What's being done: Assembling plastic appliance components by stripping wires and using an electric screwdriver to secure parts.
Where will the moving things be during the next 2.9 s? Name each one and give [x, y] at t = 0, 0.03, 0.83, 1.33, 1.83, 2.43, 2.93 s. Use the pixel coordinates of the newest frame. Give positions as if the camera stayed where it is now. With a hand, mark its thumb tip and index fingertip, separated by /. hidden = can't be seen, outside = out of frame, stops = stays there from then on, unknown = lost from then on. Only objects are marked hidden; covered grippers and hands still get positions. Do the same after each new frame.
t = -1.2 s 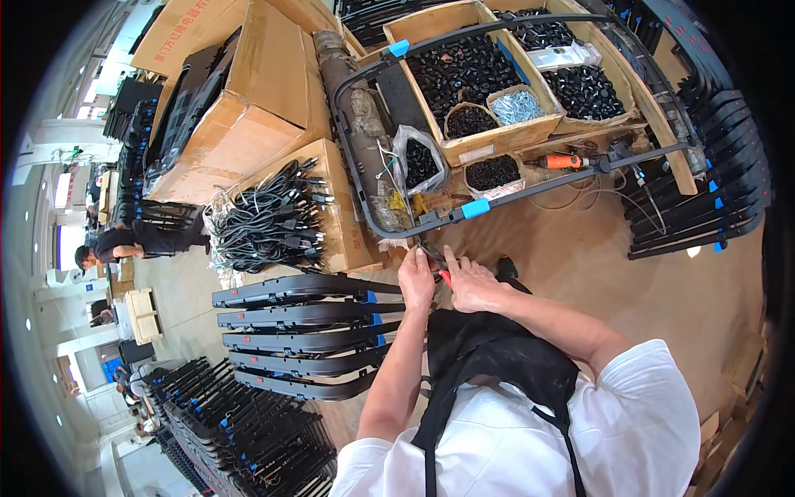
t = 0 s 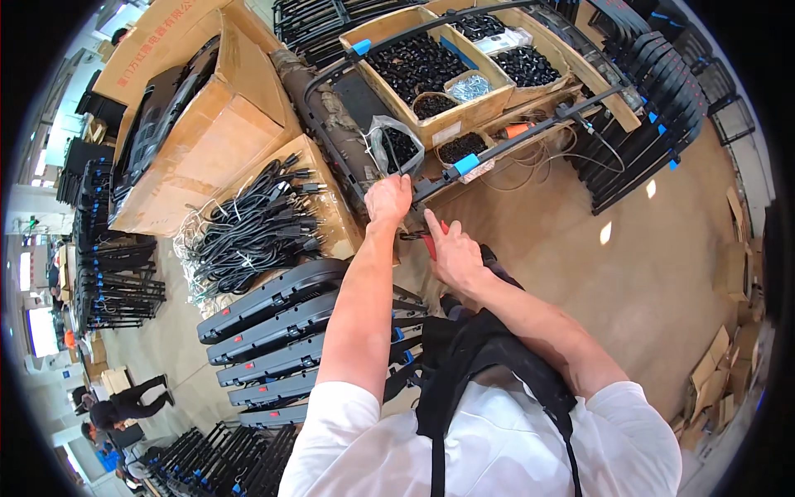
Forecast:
red-handled pliers: [431, 239] [431, 239] [464, 204] [444, 195] [442, 187] [442, 187] hidden
black vented plastic cover: hidden hidden hidden [185, 97] [156, 87] [307, 64] [357, 134]
left hand: [407, 176]/[399, 188] [405, 176]/[397, 188] [404, 176]/[397, 188] [272, 148]/[272, 155] [110, 174]/[111, 175] [184, 44]/[189, 54] [366, 186]/[348, 190]
right hand: [441, 259]/[433, 212] [439, 260]/[432, 212] [464, 226]/[471, 226] [441, 197]/[442, 200] [505, 185]/[497, 186] [381, 89]/[377, 80] [377, 138]/[372, 150]

